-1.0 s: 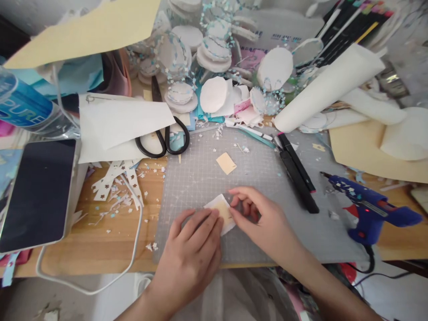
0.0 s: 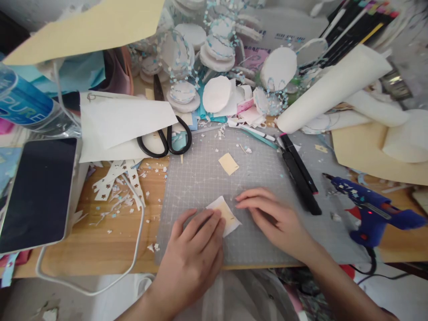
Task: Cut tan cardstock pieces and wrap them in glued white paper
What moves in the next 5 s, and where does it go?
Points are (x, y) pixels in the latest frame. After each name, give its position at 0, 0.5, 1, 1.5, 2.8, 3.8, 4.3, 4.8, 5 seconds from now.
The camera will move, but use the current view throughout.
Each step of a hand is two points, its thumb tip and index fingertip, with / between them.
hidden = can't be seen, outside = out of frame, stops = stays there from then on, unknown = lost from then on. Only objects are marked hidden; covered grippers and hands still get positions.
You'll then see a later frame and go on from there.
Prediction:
blue hot glue gun: (372, 209) (372, 209) (372, 209) (372, 209) (372, 209) (372, 209) (376, 209) outside (386, 238)
left hand: (219, 240)/(228, 223) (219, 240)/(229, 223) (220, 241)/(229, 222) (220, 239)/(229, 222) (220, 240)/(230, 225) (233, 235)/(239, 218) (228, 221)/(226, 206) (226, 241)/(226, 208) (230, 235)/(228, 203)
right hand: (251, 209)/(236, 210) (246, 222)/(226, 214) (248, 216)/(225, 207) (246, 215)/(224, 203) (261, 231)/(254, 247) (368, 247)/(423, 277) (352, 219)/(365, 222) (348, 230)/(402, 239) (322, 221)/(351, 245)

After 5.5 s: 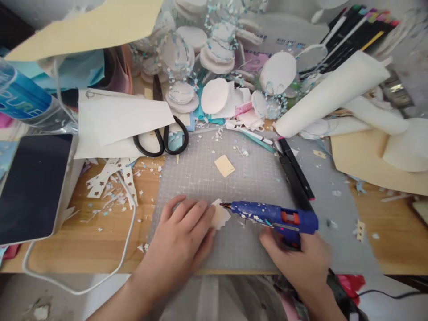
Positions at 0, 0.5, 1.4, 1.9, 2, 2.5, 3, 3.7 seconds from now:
left hand: (213, 228)/(217, 210) (211, 224)/(217, 209) (209, 225)/(216, 210) stops

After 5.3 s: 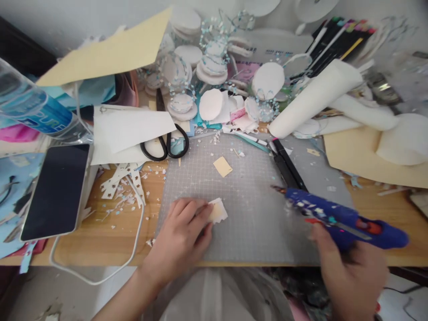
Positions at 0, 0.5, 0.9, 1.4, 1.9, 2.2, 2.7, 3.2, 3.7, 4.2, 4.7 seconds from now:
tan cardstock piece on white wrapping paper: (217, 211) (222, 222) (222, 220) (222, 217) (222, 214) (219, 215) (219, 217) (223, 220) (220, 220) (225, 236) (228, 239)
blue hot glue gun: (341, 222) (379, 211) stops
left hand: (207, 222)/(216, 210) (223, 242)/(224, 222) (218, 251)/(225, 228) (219, 247)/(225, 222) (218, 246)/(223, 222) (215, 245)/(220, 222) (211, 215)/(214, 210) (215, 223)/(221, 219) (216, 224)/(219, 210) (227, 231)/(229, 246) (223, 231)/(228, 244)
right hand: (314, 227)/(316, 229) (352, 224)/(365, 231) unknown

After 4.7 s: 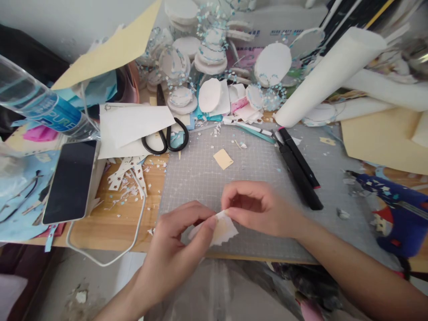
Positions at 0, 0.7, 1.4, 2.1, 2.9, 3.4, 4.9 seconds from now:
tan cardstock piece on white wrapping paper: (219, 229) (217, 218) (217, 214) (213, 208) (221, 235) (215, 234) (206, 205)
left hand: (215, 221)/(220, 234) (212, 216)/(220, 219) (212, 218)/(226, 215) (208, 216)/(222, 210) (214, 220)/(228, 217) (209, 215)/(212, 222) (207, 207)/(211, 195)
right hand: (224, 212)/(229, 216) (223, 214)/(227, 215) (224, 209)/(223, 215) (228, 217)/(210, 213) (225, 212)/(246, 228) (231, 209)/(237, 224) (232, 208)/(254, 232)

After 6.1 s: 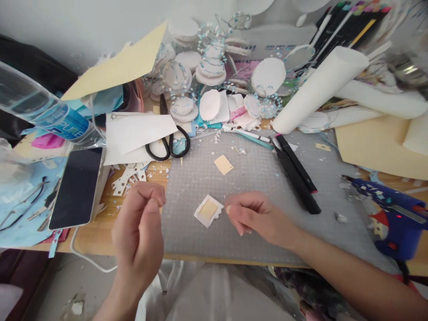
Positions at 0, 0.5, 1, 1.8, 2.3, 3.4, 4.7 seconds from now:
tan cardstock piece on white wrapping paper: (209, 210) (209, 210) (209, 210) (209, 210) (209, 210) (209, 209) (202, 231)
left hand: (154, 198)/(168, 208) (205, 219)/(211, 210) (216, 225)/(220, 233) (213, 238)/(220, 245) (185, 220)/(190, 225) (205, 212)/(207, 204) (199, 218)/(202, 225)
right hand: (228, 208)/(244, 233) (222, 212)/(234, 220) (221, 220)/(239, 206) (222, 236)/(231, 220) (236, 204)/(238, 199) (219, 206)/(219, 206) (244, 173)/(249, 200)

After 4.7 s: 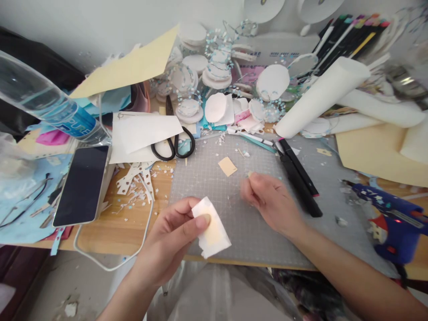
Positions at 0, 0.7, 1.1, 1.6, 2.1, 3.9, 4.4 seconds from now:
tan cardstock piece on white wrapping paper: (211, 229) (220, 225) (222, 210) (228, 212) (294, 232) (220, 211) (220, 209)
blue hot glue gun: (395, 212) (395, 212) (395, 212) (395, 212) (395, 212) hidden (263, 205)
left hand: (209, 216)/(211, 223) (220, 222)/(221, 219) (211, 213)/(215, 202) (226, 234)/(233, 222) (255, 257)/(263, 248) (222, 241)/(230, 225) (222, 241)/(230, 224)
right hand: (250, 174)/(255, 201) (229, 214)/(232, 216) (228, 204)/(235, 210) (290, 219)/(290, 220) (378, 252)/(379, 241) unknown

